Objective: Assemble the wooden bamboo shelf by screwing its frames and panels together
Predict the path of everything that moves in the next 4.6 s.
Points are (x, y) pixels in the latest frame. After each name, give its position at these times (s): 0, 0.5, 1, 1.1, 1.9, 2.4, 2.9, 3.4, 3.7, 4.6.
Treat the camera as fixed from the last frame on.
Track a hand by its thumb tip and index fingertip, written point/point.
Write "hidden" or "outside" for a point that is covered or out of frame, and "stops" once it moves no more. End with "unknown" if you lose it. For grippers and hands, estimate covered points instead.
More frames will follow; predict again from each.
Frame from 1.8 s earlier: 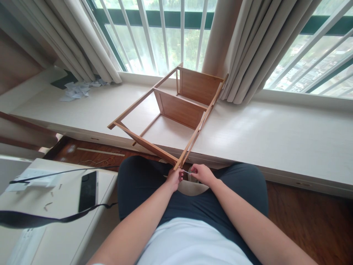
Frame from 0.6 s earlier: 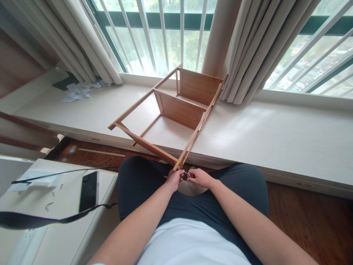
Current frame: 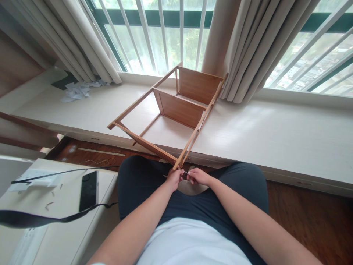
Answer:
right hand: (188, 173)/(189, 180) (189, 177)/(190, 176) (191, 175)/(191, 172) (191, 175)/(191, 171) (191, 175)/(191, 172) (191, 176)/(192, 173) (191, 175)/(192, 173) (189, 175)/(190, 178) stops

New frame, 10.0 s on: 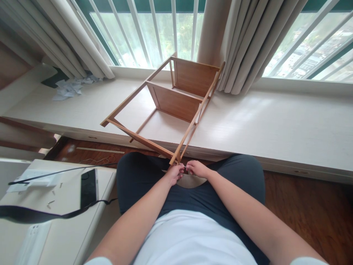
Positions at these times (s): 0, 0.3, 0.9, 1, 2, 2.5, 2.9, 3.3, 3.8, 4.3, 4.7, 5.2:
right hand: (187, 167)/(187, 171) (187, 167)/(188, 170) (187, 168)/(190, 165) (188, 168)/(190, 165) (187, 167)/(187, 172) (187, 172)/(188, 168) (188, 166)/(188, 170) (187, 166)/(188, 170) (187, 168)/(189, 164) (186, 168)/(188, 172) (187, 168)/(188, 172) (186, 170)/(189, 169)

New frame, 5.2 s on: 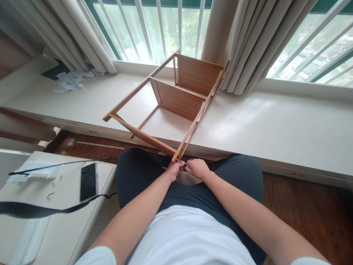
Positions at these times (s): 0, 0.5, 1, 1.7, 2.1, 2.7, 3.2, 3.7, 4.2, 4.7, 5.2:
left hand: (185, 162)/(184, 163) (185, 163)/(184, 163) (186, 162)/(184, 163) (186, 161)/(184, 162) (185, 161)/(183, 162) (177, 159)/(180, 160) stops

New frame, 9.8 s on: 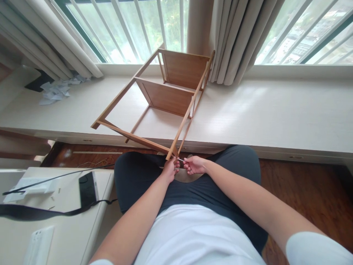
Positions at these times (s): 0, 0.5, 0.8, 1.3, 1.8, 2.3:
left hand: (176, 156)/(178, 158) (178, 156)/(179, 159) (177, 157)/(176, 158) (175, 158)/(171, 157) (175, 160)/(173, 158) (171, 161)/(167, 155)

